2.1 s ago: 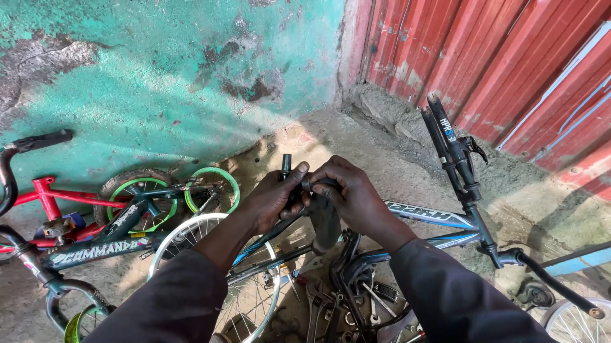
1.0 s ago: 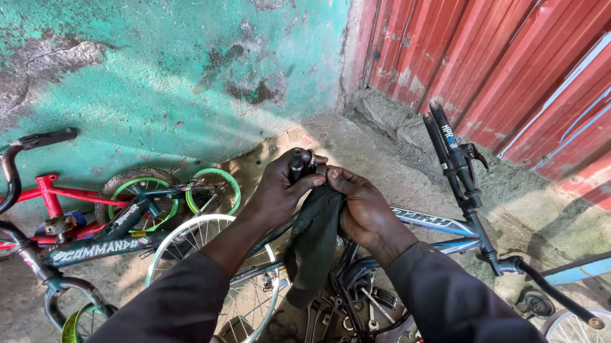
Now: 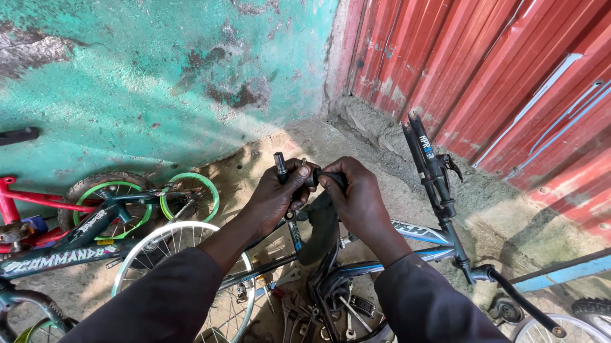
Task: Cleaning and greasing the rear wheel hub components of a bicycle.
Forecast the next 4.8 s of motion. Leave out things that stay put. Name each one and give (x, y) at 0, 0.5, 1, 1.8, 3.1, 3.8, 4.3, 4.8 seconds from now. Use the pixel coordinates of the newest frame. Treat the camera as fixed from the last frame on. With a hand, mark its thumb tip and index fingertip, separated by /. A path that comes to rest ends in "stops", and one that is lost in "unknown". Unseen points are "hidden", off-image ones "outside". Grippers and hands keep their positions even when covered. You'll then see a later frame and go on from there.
dark cleaning rag: (320, 227) (318, 230) (304, 243) (306, 212) (330, 232) (310, 219) (305, 227) (320, 230)
black axle with bearing parts: (285, 177) (287, 174) (294, 181) (271, 181) (265, 181) (273, 181) (274, 183) (281, 187)
left hand: (305, 166)/(314, 175) (307, 169)/(307, 186) (312, 185)/(306, 180) (292, 168)/(297, 192) (288, 174)/(305, 163) (309, 197)/(309, 179) (301, 178)/(303, 179) (303, 182)/(301, 197)
right hand: (324, 177)/(323, 174) (317, 180)/(320, 179) (315, 182)/(314, 194) (302, 183)/(303, 174) (341, 175)/(332, 179) (350, 161)/(341, 162) (325, 172)/(329, 169) (343, 164)/(337, 163)

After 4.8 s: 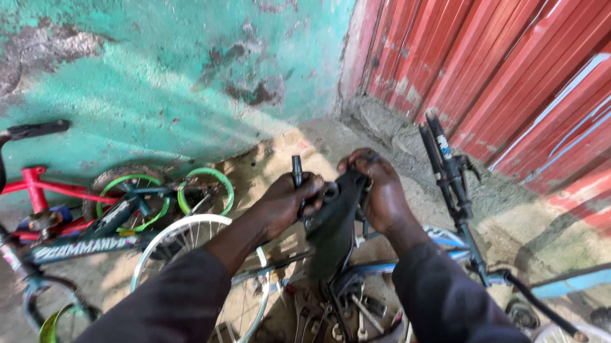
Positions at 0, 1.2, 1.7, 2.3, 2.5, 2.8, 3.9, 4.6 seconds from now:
dark cleaning rag: (336, 224) (326, 228) (329, 192) (335, 214) (343, 211) (330, 236) (336, 187) (331, 220)
black axle with bearing parts: (299, 181) (306, 184) (287, 182) (299, 176) (290, 168) (297, 169) (283, 183) (301, 180)
left hand: (321, 176)/(318, 191) (327, 188)/(321, 201) (302, 170)/(303, 180) (327, 188)/(310, 188) (320, 184)/(301, 184) (328, 186)/(310, 183) (300, 166)/(303, 180) (322, 177)/(318, 189)
right hand: (360, 160)/(354, 159) (346, 169)/(340, 171) (358, 182)/(350, 169) (341, 181)/(340, 192) (372, 177)/(355, 191) (331, 203)/(333, 214) (324, 182)/(322, 186) (342, 177)/(333, 178)

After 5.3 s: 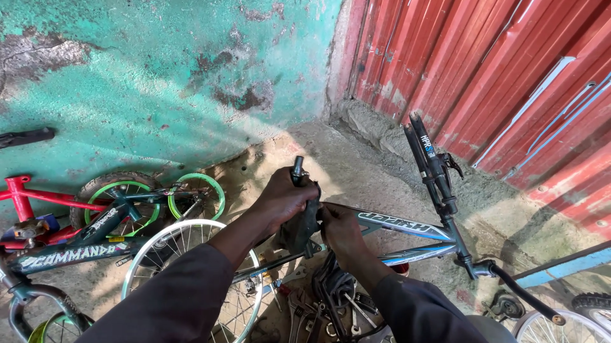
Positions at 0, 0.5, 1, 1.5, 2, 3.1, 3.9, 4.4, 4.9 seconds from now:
dark cleaning rag: (301, 225) (308, 233) (306, 209) (322, 200) (288, 186) (332, 187) (333, 191) (330, 187) (335, 182)
black axle with bearing parts: (298, 173) (301, 176) (287, 172) (308, 185) (337, 206) (297, 181) (291, 180) (292, 183) (286, 176)
left hand: (323, 188)/(312, 193) (327, 184)/(312, 196) (312, 180)/(302, 187) (319, 195)/(308, 193) (334, 212)/(332, 201) (320, 174)/(312, 188) (309, 152)/(304, 176) (311, 166)/(305, 184) (308, 156)/(301, 176)
right hand: (326, 207)/(310, 212) (315, 218)/(307, 210) (312, 210)/(307, 197) (313, 214)/(315, 205) (320, 204)/(315, 206) (327, 186)/(323, 184) (347, 171)/(334, 187) (325, 179)/(318, 186) (325, 182)/(330, 180)

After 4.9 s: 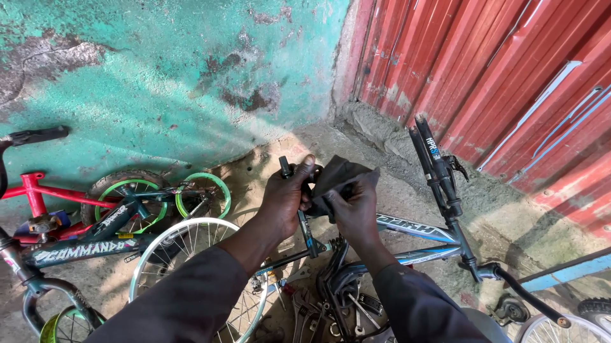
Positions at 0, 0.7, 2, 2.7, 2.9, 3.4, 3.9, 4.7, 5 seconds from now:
dark cleaning rag: (338, 183) (337, 184) (326, 192) (334, 192) (325, 202) (343, 194) (340, 197) (334, 195) (327, 210)
black axle with bearing parts: (290, 177) (307, 185) (295, 183) (303, 181) (303, 180) (310, 181) (304, 200) (294, 191) (295, 193)
left hand: (311, 157)/(304, 177) (323, 175)/(325, 184) (317, 183)/(315, 186) (330, 189)/(327, 177) (328, 186)/(327, 177) (326, 181)/(330, 185) (318, 178)/(327, 196) (307, 167)/(312, 188) (300, 163)/(308, 188)
right hand: (329, 184)/(333, 181) (337, 179)/(339, 182) (313, 192)/(319, 184) (337, 184)/(335, 177) (333, 184)/(326, 187) (339, 178)/(342, 185) (334, 177)/(344, 181) (326, 204)/(324, 201) (329, 185)/(329, 194)

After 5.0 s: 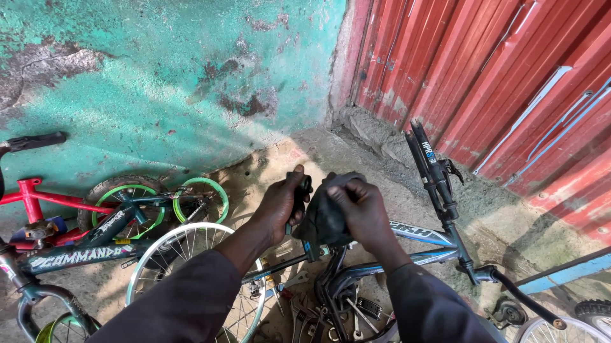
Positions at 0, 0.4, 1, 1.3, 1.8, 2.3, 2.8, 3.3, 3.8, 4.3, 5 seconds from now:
dark cleaning rag: (327, 212) (329, 216) (308, 210) (308, 215) (319, 214) (336, 227) (316, 238) (316, 234) (325, 224) (318, 231) (334, 243)
black axle with bearing parts: (295, 195) (303, 187) (280, 176) (281, 177) (293, 178) (301, 192) (303, 204) (302, 173) (302, 208) (304, 172) (314, 186)
left hand: (300, 165)/(307, 191) (297, 167)/(308, 189) (283, 161)/(291, 181) (287, 165)/(294, 184) (290, 166)/(300, 183) (297, 163)/(317, 184) (312, 162)/(314, 187) (320, 167)/(320, 177) (314, 162)/(312, 192) (319, 167)/(324, 175) (330, 197)/(325, 179)
right hand: (328, 187)/(328, 196) (351, 181)/(340, 191) (341, 181)/(330, 190) (328, 193)/(328, 192) (337, 184)/(333, 185) (324, 192)/(324, 173) (328, 196)/(312, 182) (329, 186)/(316, 172) (328, 194)/(309, 184) (338, 188)/(318, 178) (343, 185)/(331, 195)

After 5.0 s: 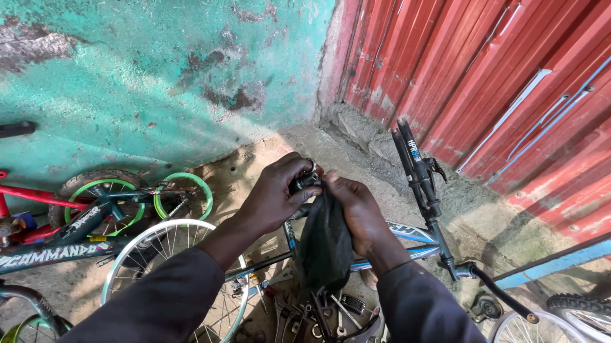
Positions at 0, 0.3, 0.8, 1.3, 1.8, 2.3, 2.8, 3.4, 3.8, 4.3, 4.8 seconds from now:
dark cleaning rag: (325, 238) (326, 224) (319, 224) (314, 233) (349, 223) (327, 244) (282, 308) stops
black axle with bearing parts: (305, 180) (298, 178) (290, 182) (295, 170) (291, 175) (290, 171) (312, 188) (303, 179) (304, 179) (295, 174) (295, 198)
small metal ring nut: hidden hidden hidden hidden hidden hidden hidden hidden hidden (361, 205) (333, 203)
left hand: (321, 192)/(316, 173) (319, 181)/(321, 169) (310, 162)/(312, 176) (318, 178)/(316, 168) (309, 176)/(318, 158) (312, 186)/(314, 168) (322, 203)/(321, 179) (324, 194)/(321, 174) (330, 198)/(325, 174) (314, 177)/(314, 167) (298, 170)/(301, 177)
right hand: (334, 179)/(321, 189) (331, 173)/(324, 175) (320, 185)/(315, 169) (328, 181)/(311, 175) (358, 174)/(343, 172) (321, 201)/(320, 210) (328, 189)/(321, 196) (336, 183)/(327, 189) (332, 186)/(322, 193) (366, 165)/(335, 173) (328, 206)/(328, 190)

